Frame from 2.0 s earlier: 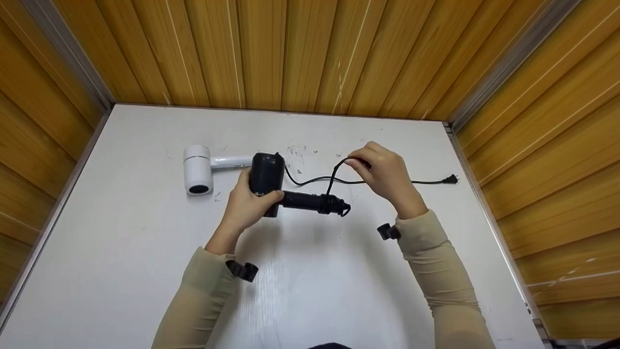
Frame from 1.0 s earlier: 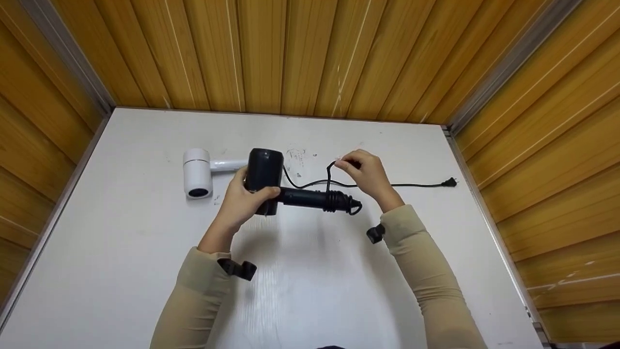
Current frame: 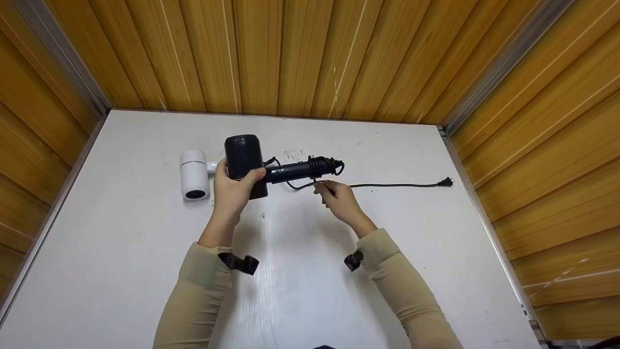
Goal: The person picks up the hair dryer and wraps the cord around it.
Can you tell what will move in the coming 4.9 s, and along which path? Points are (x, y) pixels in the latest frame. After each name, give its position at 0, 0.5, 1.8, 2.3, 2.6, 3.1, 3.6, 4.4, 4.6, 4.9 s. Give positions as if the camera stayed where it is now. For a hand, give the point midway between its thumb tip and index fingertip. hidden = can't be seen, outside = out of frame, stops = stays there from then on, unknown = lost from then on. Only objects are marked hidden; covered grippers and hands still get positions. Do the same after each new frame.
black hair dryer: (260, 171) (265, 171) (252, 171) (264, 178) (274, 185) (277, 190) (269, 189) (275, 185) (277, 184) (280, 178)
left hand: (253, 166) (258, 167) (247, 169) (261, 173) (272, 178) (274, 181) (266, 182) (272, 181) (274, 180) (267, 169)
right hand: (321, 192) (315, 196) (313, 198) (317, 189) (319, 183) (318, 182) (310, 200) (318, 188) (320, 184) (322, 179)

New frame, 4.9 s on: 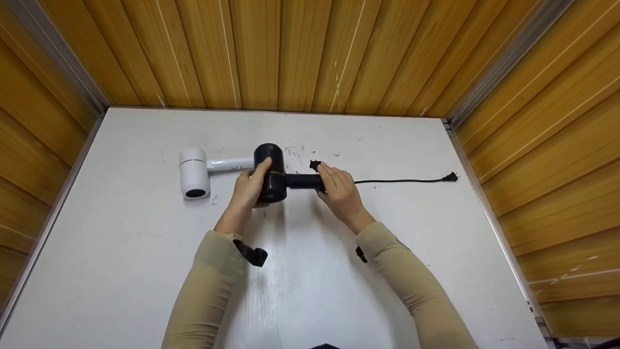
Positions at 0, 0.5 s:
black hair dryer: (281, 176) (317, 140)
left hand: (268, 167) (230, 161)
right hand: (323, 177) (335, 168)

